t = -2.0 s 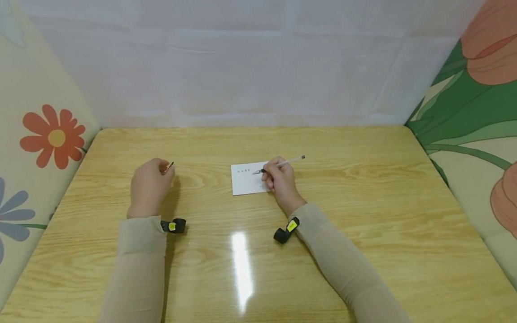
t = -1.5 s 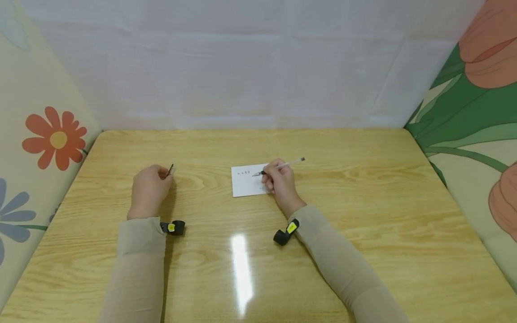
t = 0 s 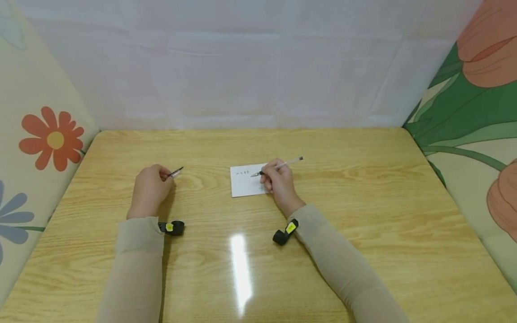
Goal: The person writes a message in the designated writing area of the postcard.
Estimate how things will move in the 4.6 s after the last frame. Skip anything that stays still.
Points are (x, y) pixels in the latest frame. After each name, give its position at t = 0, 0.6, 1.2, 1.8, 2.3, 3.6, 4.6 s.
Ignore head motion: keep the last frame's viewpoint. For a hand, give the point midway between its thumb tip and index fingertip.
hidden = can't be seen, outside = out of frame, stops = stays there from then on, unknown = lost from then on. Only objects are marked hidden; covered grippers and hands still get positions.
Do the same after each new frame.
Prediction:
pen cap with black clip: (176, 172) (178, 173) (181, 174) (187, 172) (198, 169) (230, 173) (242, 177)
left hand: (156, 176) (159, 175) (162, 176) (169, 174) (181, 173) (210, 178) (221, 181)

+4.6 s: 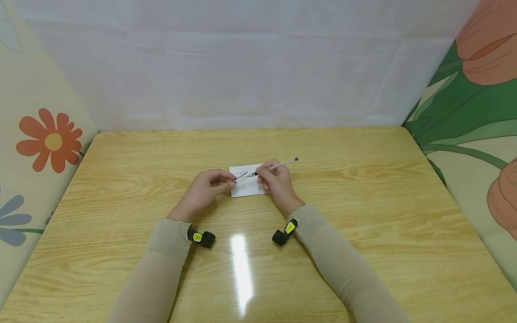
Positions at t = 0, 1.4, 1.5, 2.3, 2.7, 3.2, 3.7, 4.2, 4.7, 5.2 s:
clear pen with black grip: (272, 168) (267, 169) (268, 169) (267, 169) (266, 170) (266, 169) (263, 171) (257, 172) (256, 174) (253, 183)
pen cap with black clip: (241, 177) (243, 176) (243, 176) (244, 175) (244, 176) (244, 175) (240, 172) (234, 169) stops
left hand: (220, 182) (221, 178) (222, 178) (222, 177) (221, 178) (221, 176) (217, 172) (212, 167) stops
right hand: (242, 169) (241, 168) (242, 168) (243, 170) (242, 171) (242, 170) (239, 171) (234, 172) (236, 169) (231, 175)

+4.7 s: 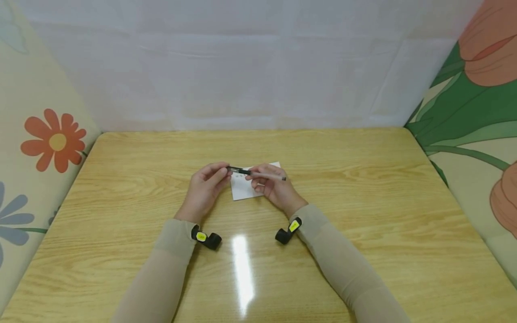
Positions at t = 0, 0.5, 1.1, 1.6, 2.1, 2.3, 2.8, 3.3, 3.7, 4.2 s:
clear pen with black grip: (258, 174) (254, 183) (251, 188) (253, 189) (261, 190) (265, 192) (275, 190) (286, 185) (296, 182) hidden
pen cap with black clip: (235, 170) (234, 171) (234, 172) (236, 170) (246, 171) (250, 172) (261, 171) (274, 167) (286, 164) hidden
left hand: (212, 166) (211, 165) (211, 166) (215, 164) (223, 167) (225, 168) (222, 169) (218, 169) (211, 167) unknown
right hand: (238, 169) (232, 176) (228, 180) (229, 180) (238, 183) (241, 185) (252, 183) (263, 179) (274, 175) unknown

